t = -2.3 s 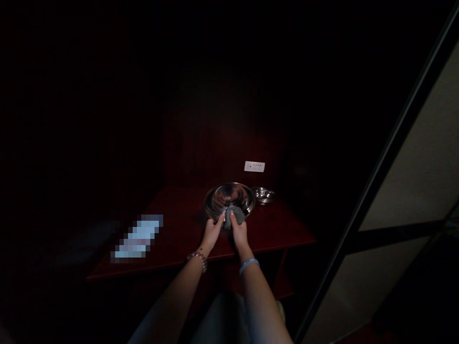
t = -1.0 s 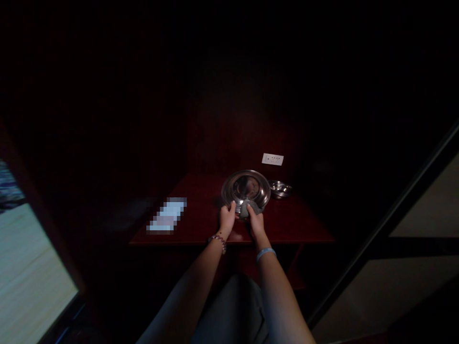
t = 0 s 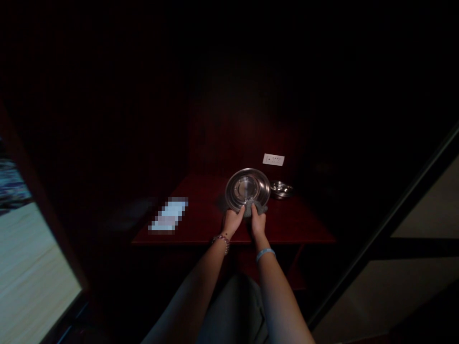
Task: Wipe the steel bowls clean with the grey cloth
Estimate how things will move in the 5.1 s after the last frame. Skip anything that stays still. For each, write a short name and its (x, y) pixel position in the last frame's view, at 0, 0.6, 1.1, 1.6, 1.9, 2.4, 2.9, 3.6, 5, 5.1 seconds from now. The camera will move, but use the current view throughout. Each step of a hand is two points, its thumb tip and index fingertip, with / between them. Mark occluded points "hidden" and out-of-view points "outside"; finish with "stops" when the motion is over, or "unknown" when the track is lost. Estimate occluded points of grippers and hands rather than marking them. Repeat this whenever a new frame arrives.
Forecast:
left hand: (245, 208)/(244, 208) (237, 202)/(240, 204) (240, 202)/(239, 202) (244, 207)/(241, 205) (243, 207)/(241, 203) (240, 205)/(237, 202) (235, 201)/(237, 203) (242, 205)/(241, 206) stops

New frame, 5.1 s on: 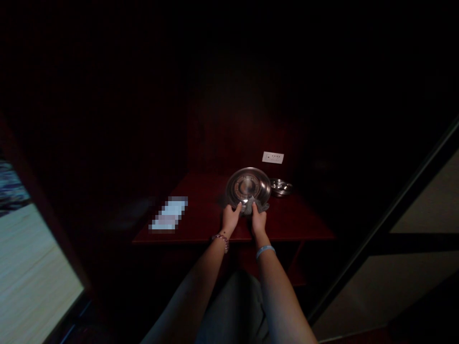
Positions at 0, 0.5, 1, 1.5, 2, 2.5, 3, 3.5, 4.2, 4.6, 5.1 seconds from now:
left hand: (241, 204)/(240, 207) (241, 201)/(243, 202) (244, 203)/(245, 203) (243, 202)/(244, 204) (236, 198)/(238, 202) (240, 203)/(240, 200) (234, 199)/(235, 196) (249, 206)/(247, 203) (237, 199)/(240, 203) (244, 203)/(243, 200) (244, 203)/(244, 199)
right hand: (253, 203)/(252, 203) (250, 203)/(251, 199) (247, 204)/(249, 197) (251, 203)/(252, 198) (257, 203)/(261, 197) (250, 203)/(252, 197) (256, 203)/(259, 198) (257, 203)/(258, 201) (253, 203)/(255, 200) stops

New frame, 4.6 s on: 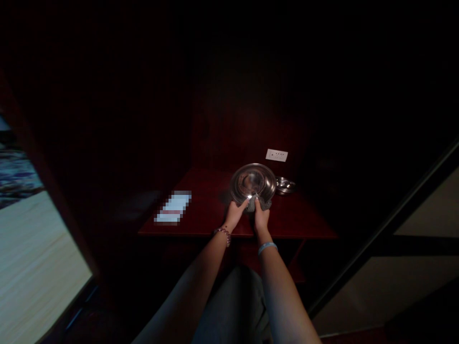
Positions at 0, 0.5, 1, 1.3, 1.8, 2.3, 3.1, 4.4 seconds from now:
left hand: (247, 200)/(246, 197) (247, 200)/(246, 195) (241, 196)/(244, 196) (248, 200)/(247, 195) (248, 200)/(249, 199) (238, 194)/(242, 198) (245, 199)/(245, 197) (244, 201)/(243, 198)

